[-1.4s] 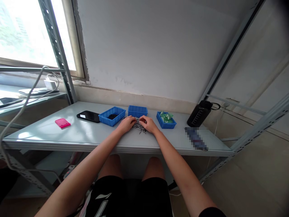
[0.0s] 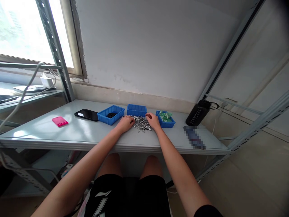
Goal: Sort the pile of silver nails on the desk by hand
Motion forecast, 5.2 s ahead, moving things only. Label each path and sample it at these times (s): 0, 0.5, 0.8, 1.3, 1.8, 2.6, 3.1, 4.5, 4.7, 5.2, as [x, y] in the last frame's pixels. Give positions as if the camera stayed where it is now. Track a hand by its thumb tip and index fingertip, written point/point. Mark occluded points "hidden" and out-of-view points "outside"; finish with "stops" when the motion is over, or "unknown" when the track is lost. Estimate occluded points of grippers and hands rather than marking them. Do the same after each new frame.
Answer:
right hand: [147, 117]/[145, 116] [137, 122]/[136, 121] [138, 121]/[136, 122] [141, 118]/[139, 118] stops

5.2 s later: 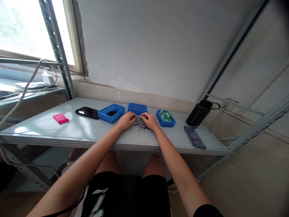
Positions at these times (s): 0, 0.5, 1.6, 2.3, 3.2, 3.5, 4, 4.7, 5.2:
left hand: [136, 118]/[136, 119] [137, 117]/[138, 117] [136, 118]/[136, 119] [136, 118]/[136, 119] [135, 122]/[137, 122] [137, 122]/[137, 122] [135, 122]/[137, 122] [136, 122]/[137, 123] [137, 125]/[137, 126]
right hand: [141, 116]/[140, 117] [140, 119]/[138, 120] [143, 116]/[140, 118] [144, 112]/[145, 106] [147, 117]/[144, 117] stops

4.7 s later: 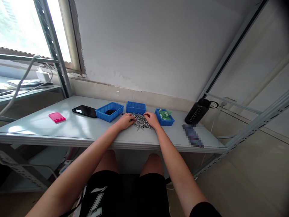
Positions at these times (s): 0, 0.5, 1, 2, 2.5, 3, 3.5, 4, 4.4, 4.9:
left hand: [135, 121]/[136, 122] [135, 124]/[136, 125] [134, 116]/[134, 117] [134, 117]/[134, 118] [134, 117]/[133, 118] [136, 121]/[135, 120] [134, 116]/[134, 117] [135, 115]/[135, 115] [135, 116]/[135, 118] [135, 117]/[134, 119]
right hand: [145, 116]/[143, 116] [145, 116]/[143, 116] [140, 117]/[138, 116] [140, 116]/[139, 117] [139, 117]/[138, 117] [137, 117]/[136, 117] [139, 117]/[138, 118] [138, 118]/[137, 119] [140, 115]/[139, 117] [140, 115]/[139, 117]

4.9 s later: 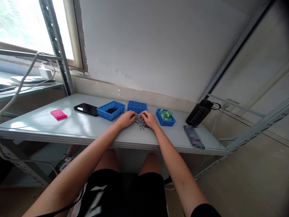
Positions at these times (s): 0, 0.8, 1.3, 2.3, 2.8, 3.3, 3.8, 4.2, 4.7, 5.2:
right hand: [141, 114]/[140, 116] [140, 117]/[138, 118] [141, 115]/[140, 116] [142, 117]/[140, 117] [143, 113]/[141, 111] [146, 113]/[145, 111] [148, 113]/[146, 113] [147, 113]/[145, 113] [140, 117]/[139, 115] [139, 117]/[138, 118]

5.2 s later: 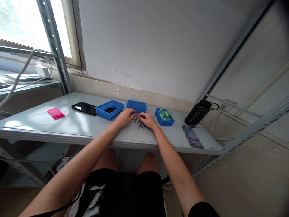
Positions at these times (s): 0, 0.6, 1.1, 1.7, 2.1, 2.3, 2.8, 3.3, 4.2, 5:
left hand: [135, 115]/[136, 115] [135, 118]/[135, 119] [135, 115]/[135, 115] [136, 115]/[136, 115] [135, 116]/[134, 116] [137, 118]/[135, 118] [135, 116]/[135, 116] [137, 116]/[136, 116] [130, 116]/[130, 117] [132, 112]/[131, 114]
right hand: [138, 117]/[137, 118] [138, 116]/[137, 117] [139, 117]/[138, 118] [137, 119]/[136, 119] [139, 116]/[137, 117] [139, 116]/[137, 117] [139, 116]/[138, 117] [138, 117]/[136, 117] [147, 112]/[145, 112] [143, 113]/[141, 113]

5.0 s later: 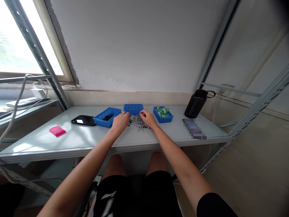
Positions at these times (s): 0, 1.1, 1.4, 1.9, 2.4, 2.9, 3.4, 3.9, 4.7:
silver nail: hidden [136, 117] [135, 118] [134, 129] stops
left hand: [129, 117]/[128, 118] [136, 118]/[136, 118] [135, 120]/[135, 122] [133, 131]/[134, 132] [133, 131]/[133, 131] [132, 131]/[133, 130] [134, 132]/[134, 130] [134, 132]/[135, 132] [133, 129]/[135, 130]
right hand: [140, 115]/[139, 115] [138, 116]/[137, 118] [137, 119]/[136, 120] [137, 132]/[135, 131] [137, 129]/[136, 131] stops

